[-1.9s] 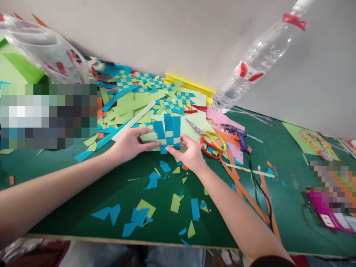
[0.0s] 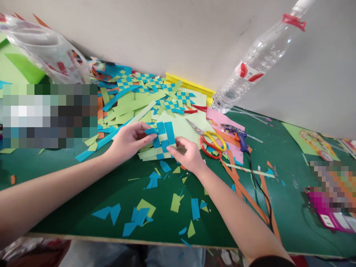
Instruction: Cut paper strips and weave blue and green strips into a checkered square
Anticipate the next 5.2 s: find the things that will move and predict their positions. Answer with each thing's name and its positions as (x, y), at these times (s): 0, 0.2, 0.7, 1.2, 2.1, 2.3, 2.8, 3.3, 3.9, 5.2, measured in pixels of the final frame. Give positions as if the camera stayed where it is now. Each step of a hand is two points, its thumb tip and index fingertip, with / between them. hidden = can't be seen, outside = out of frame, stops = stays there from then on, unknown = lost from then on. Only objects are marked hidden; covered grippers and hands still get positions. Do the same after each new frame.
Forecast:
blue and green woven paper piece: (160, 142) (160, 141) (160, 143) (161, 146) (160, 148) (158, 149) (157, 149) (158, 150) (158, 150) (169, 131)
left hand: (157, 137)/(152, 136) (156, 137)/(151, 135) (157, 137)/(153, 136) (158, 138)/(153, 137) (160, 141)/(153, 141) (162, 146)/(156, 146) (160, 143)/(153, 145) (159, 143)/(153, 143) (159, 144)/(152, 145) (158, 140)/(154, 119)
right hand: (168, 149)/(173, 146) (169, 148)/(174, 129) (170, 145)/(173, 135) (171, 146)/(174, 143) (169, 146)/(172, 149) (167, 149)/(171, 151) (166, 151)/(170, 151) (166, 151)/(170, 151) (166, 152)/(168, 149) (178, 137)/(179, 135)

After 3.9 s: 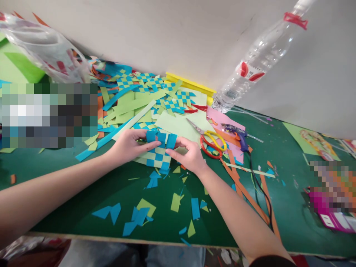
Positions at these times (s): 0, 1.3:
blue and green woven paper piece: (158, 149) (170, 130)
left hand: (159, 143)/(153, 144) (159, 139)/(154, 119)
right hand: (167, 151)/(168, 149) (178, 137)/(180, 135)

